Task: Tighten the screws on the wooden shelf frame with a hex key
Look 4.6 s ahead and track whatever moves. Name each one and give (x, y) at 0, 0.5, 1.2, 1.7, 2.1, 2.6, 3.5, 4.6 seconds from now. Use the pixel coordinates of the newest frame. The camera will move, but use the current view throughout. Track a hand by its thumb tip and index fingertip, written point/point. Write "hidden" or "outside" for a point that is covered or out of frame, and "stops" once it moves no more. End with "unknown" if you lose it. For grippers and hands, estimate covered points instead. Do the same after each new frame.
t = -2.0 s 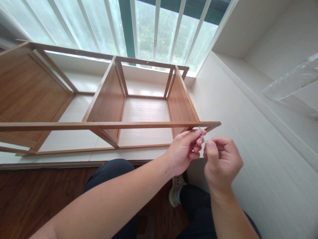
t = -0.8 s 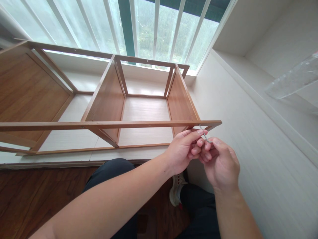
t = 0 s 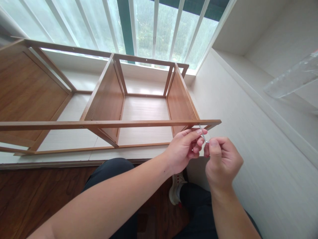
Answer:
left hand: (206, 128)/(207, 135) (205, 128)/(206, 133) (205, 128)/(207, 132) (203, 129)/(206, 135) (194, 129)/(197, 136) (189, 128)/(191, 133) (187, 126)/(186, 132) (175, 154)/(172, 161)
right hand: (212, 139)/(206, 146) (211, 139)/(204, 146) (212, 136)/(204, 148) (207, 136)/(203, 151) (203, 137)/(206, 152) (205, 136)/(205, 147) (208, 140)/(214, 158) outside

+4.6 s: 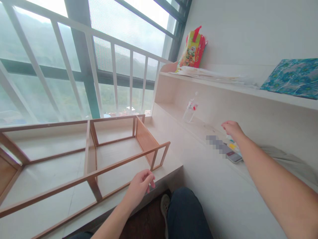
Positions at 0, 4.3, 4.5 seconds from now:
wooden shelf frame: (91, 157) (120, 155) (122, 156)
left hand: (154, 174)/(154, 182) outside outside
right hand: (220, 123)/(223, 125) (155, 140)/(149, 143) (160, 152)/(152, 156)

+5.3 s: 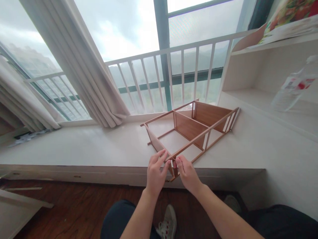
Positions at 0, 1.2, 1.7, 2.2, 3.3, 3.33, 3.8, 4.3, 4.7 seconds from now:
metal hex key: hidden hidden hidden hidden (187, 170) (186, 170) (183, 167) (181, 167) (180, 165)
left hand: (168, 160)/(168, 152) (167, 159)/(168, 152) (167, 163)/(164, 151) (188, 221)/(191, 231) (180, 163)/(187, 167) (179, 162)/(187, 166) (176, 159)/(183, 164) (176, 159)/(182, 163) (175, 158)/(181, 162)
right hand: (177, 158)/(175, 167) (171, 156)/(170, 162) (176, 156)/(174, 169) (188, 206)/(187, 210) (189, 174)/(187, 174) (189, 173)/(186, 173) (184, 170)/(181, 170) (183, 169)/(179, 169) (181, 167)/(181, 169)

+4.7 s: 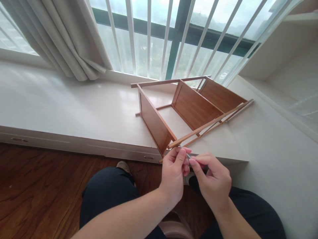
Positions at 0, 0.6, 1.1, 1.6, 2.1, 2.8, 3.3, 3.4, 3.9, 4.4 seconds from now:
right hand: (190, 161)/(190, 164) (194, 155)/(189, 163) (195, 160)/(192, 163) (195, 163)/(194, 162) (194, 163)/(194, 162) (197, 160)/(190, 163) (198, 155)/(188, 164) (198, 154)/(188, 165) (195, 153)/(190, 165) (193, 155)/(186, 167)

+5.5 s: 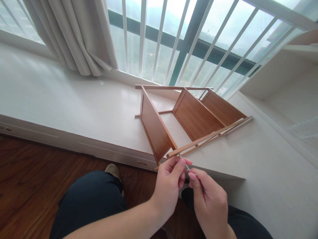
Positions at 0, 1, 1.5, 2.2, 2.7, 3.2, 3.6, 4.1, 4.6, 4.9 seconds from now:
right hand: (192, 176)/(186, 175) (189, 165)/(182, 175) (192, 167)/(186, 179) (191, 175)/(186, 176) (190, 174)/(187, 171) (189, 170)/(187, 170) (192, 169)/(188, 180) (192, 167)/(184, 181) (192, 172)/(186, 182) (188, 174)/(185, 179)

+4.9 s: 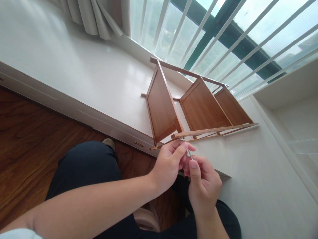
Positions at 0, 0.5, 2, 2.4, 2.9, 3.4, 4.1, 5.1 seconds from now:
right hand: (190, 161)/(185, 165) (190, 160)/(184, 163) (193, 155)/(181, 165) (195, 156)/(182, 163) (193, 159)/(184, 162) (186, 162)/(182, 160) (187, 159)/(182, 158) (187, 159)/(182, 161)

